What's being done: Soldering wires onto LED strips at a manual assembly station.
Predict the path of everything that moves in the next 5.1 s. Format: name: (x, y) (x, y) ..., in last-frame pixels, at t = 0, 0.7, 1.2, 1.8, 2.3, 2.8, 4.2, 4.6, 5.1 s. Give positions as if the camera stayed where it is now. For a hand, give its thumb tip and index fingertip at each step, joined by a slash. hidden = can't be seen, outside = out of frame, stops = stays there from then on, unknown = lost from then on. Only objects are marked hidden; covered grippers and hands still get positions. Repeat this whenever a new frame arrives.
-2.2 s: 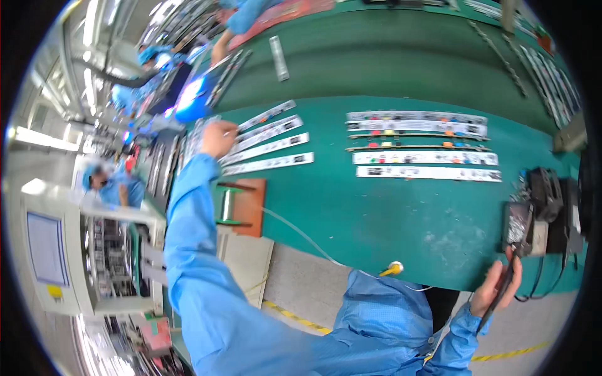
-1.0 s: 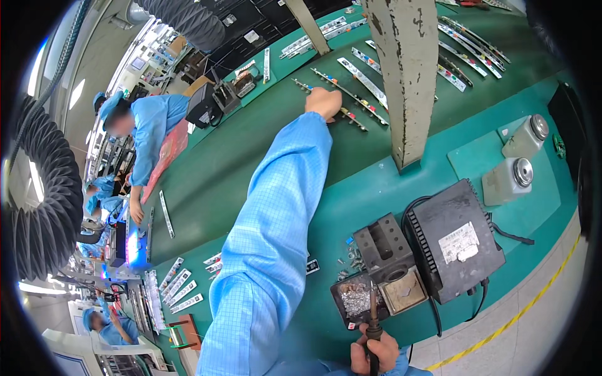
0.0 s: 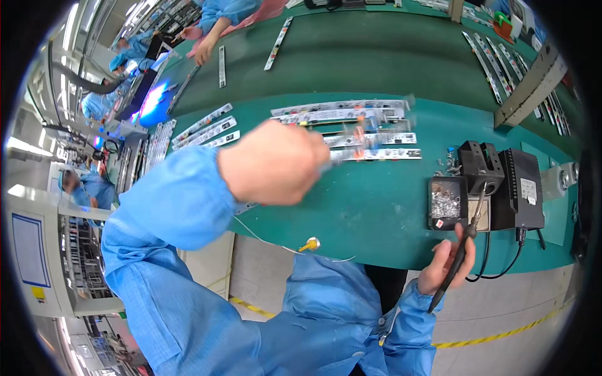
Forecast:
black-handled soldering iron: (468, 233) (469, 228) (466, 226) (454, 237) (441, 259) (436, 265) (471, 233) stops
pair of white LED strips: (329, 156) (347, 177) (340, 160) stops
bunch of three white LED strips: (494, 66) (494, 66) (494, 66) (494, 66) (482, 56) (471, 53) (346, 195) (338, 191) (338, 190)
left hand: (307, 175)/(306, 163) (326, 181)/(325, 177) (320, 167)/(321, 159) (428, 75)/(422, 64) (503, 84)/(491, 67) (486, 75)/(476, 64) (300, 216)/(302, 209) (304, 205)/(307, 195) (293, 211)/(296, 202)
right hand: (447, 245)/(469, 236) (449, 238)/(472, 229) (444, 238)/(466, 229) (427, 249)/(457, 244) (417, 265)/(426, 260) (414, 270)/(417, 263) (447, 242)/(472, 235) (448, 237)/(471, 230) (443, 240)/(468, 233)

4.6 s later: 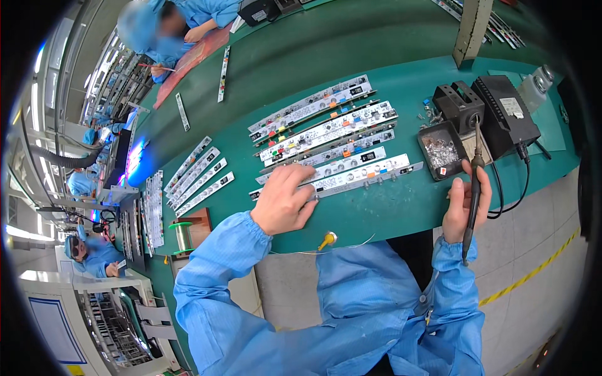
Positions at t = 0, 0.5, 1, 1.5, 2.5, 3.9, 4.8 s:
black-handled soldering iron: (477, 165) (476, 168) (488, 167) (477, 176) (473, 169) (416, 206) (430, 241)
white LED strip with colored connectors: hidden hidden (111, 255) (119, 268) (125, 276) (378, 222) (365, 245)
left hand: (312, 202)/(310, 192) (303, 213)/(302, 202) (308, 223)/(300, 207) (271, 206)/(273, 200) (127, 279)/(133, 272) (327, 236)/(339, 233) (323, 264)/(329, 258)
right hand: (459, 182)/(477, 166) (456, 187)/(475, 170) (472, 186)/(489, 171) (469, 183)/(484, 167) (466, 169)/(481, 154) (405, 223)/(408, 215) (412, 247)/(416, 251)

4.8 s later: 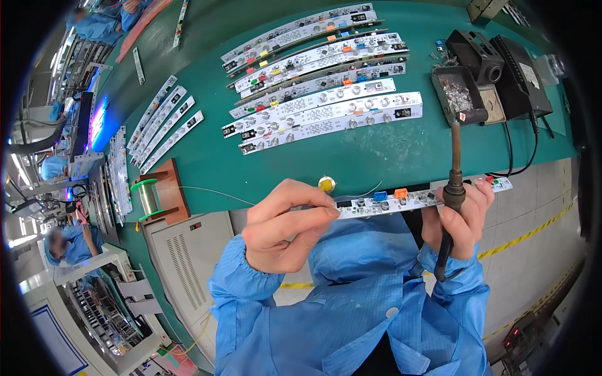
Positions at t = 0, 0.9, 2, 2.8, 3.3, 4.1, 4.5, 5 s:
black-handled soldering iron: (453, 195) (457, 192) (417, 190) (444, 192) (435, 191) (436, 193) (445, 192) (451, 187)
white LED strip with colored connectors: (421, 198) (263, 117) (299, 194) (377, 177) (376, 177) (379, 180) (380, 180) (329, 197)
left hand: (322, 219)/(334, 213) (349, 221)/(373, 198) (359, 211)/(371, 190) (372, 185)/(374, 183) (372, 185)/(374, 182) (373, 187)/(375, 184) (373, 188)/(375, 184) (369, 208)/(381, 198)
right hand: (427, 200)/(442, 206) (398, 228)/(462, 218) (399, 214)/(411, 204) (460, 209)/(455, 194) (450, 201)/(447, 190) (452, 204)/(448, 192) (464, 207)/(458, 192) (423, 207)/(451, 196)

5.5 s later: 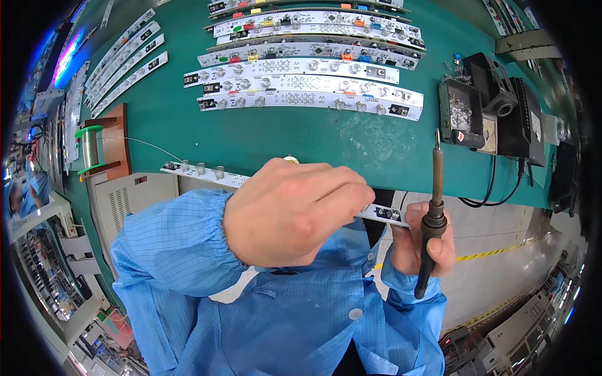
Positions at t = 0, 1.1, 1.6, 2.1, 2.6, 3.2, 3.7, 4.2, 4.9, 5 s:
black-handled soldering iron: (434, 224) (428, 223) (421, 147) (415, 144) (428, 200) (427, 174) (427, 179) (425, 183) (419, 189) (418, 190)
white LED strip with colored connectors: (290, 191) (288, 185) (294, 150) (288, 150) (286, 154) stops
thin silver solder wire: (160, 149) (160, 149) (160, 149) (170, 177) (204, 199) (210, 196) (207, 191) (216, 196) stops
left hand: (338, 211)/(358, 202) (343, 205)/(357, 195) (329, 160)/(340, 149) (341, 232)/(344, 225) (376, 252)/(377, 242) (332, 191)/(327, 194) (343, 188)/(340, 193) (346, 189)/(340, 194) (342, 195)/(337, 203) (343, 194)/(336, 203)
right hand: (383, 225)/(423, 238) (379, 238)/(413, 203) (394, 169)/(420, 150) (397, 166)/(412, 146) (394, 230)/(438, 210) (446, 207)/(437, 177) (446, 198)/(439, 186) (444, 196)/(435, 186) (443, 201)/(432, 191) (443, 202)/(431, 191)

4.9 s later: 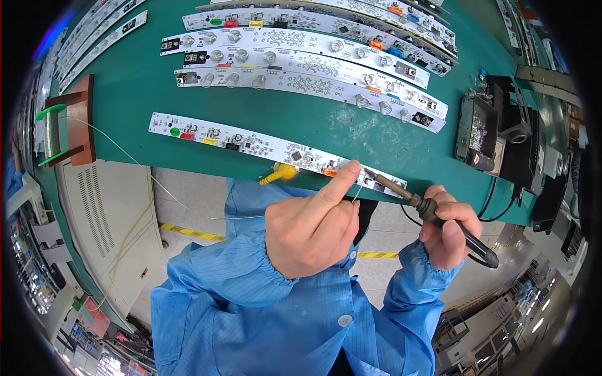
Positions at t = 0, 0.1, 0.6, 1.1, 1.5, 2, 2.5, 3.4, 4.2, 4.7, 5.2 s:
black-handled soldering iron: (428, 210) (427, 210) (429, 209) (428, 211) (427, 214) (428, 214) (468, 214) (430, 189) (425, 188) (422, 191) (420, 184)
left hand: (342, 203)/(337, 214) (343, 203)/(335, 213) (343, 201)/(338, 208) (345, 204)/(343, 212) (346, 205)/(343, 213) (347, 204)/(344, 209) (345, 207)/(341, 215) (344, 210)/(338, 218) (345, 211)/(338, 220) (338, 227)/(331, 225) (204, 144)/(217, 122)
right hand: (452, 228)/(440, 213) (451, 228)/(440, 213) (453, 227)/(441, 211) (453, 229)/(441, 211) (452, 231)/(439, 214) (452, 230)/(440, 213) (469, 246)/(475, 221) (393, 203)/(428, 195) (390, 202)/(423, 195) (390, 194)/(422, 198) (393, 190)/(422, 192)

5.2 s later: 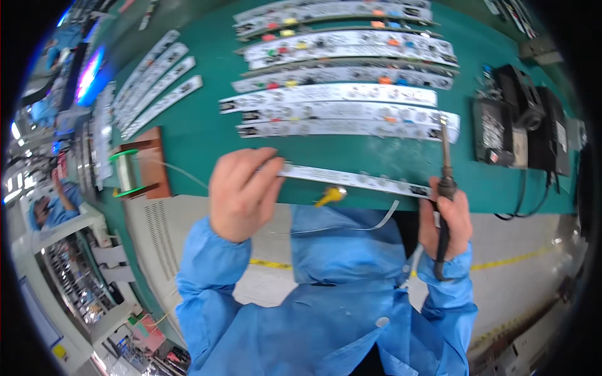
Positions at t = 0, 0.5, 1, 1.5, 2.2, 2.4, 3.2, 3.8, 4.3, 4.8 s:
black-handled soldering iron: (446, 190) (496, 173) (482, 172) (483, 168) (484, 165) (485, 166) (484, 169) (507, 183) (498, 191) (508, 183)
white LED strip with colored connectors: (334, 177) (195, 125) outside outside outside outside outside outside stops
left hand: (269, 178)/(278, 161) (186, 141)/(178, 125) outside (198, 9)/(186, 7) outside outside outside (495, 1)/outside outside outside
right hand: (427, 199)/(444, 195) (466, 195)/(498, 183) (456, 187)/(485, 169) (456, 187)/(485, 169) (460, 189)/(487, 170) (461, 190)/(487, 171) (452, 188)/(492, 175) (480, 200)/(516, 191) (473, 203)/(498, 195) (484, 198)/(511, 190)

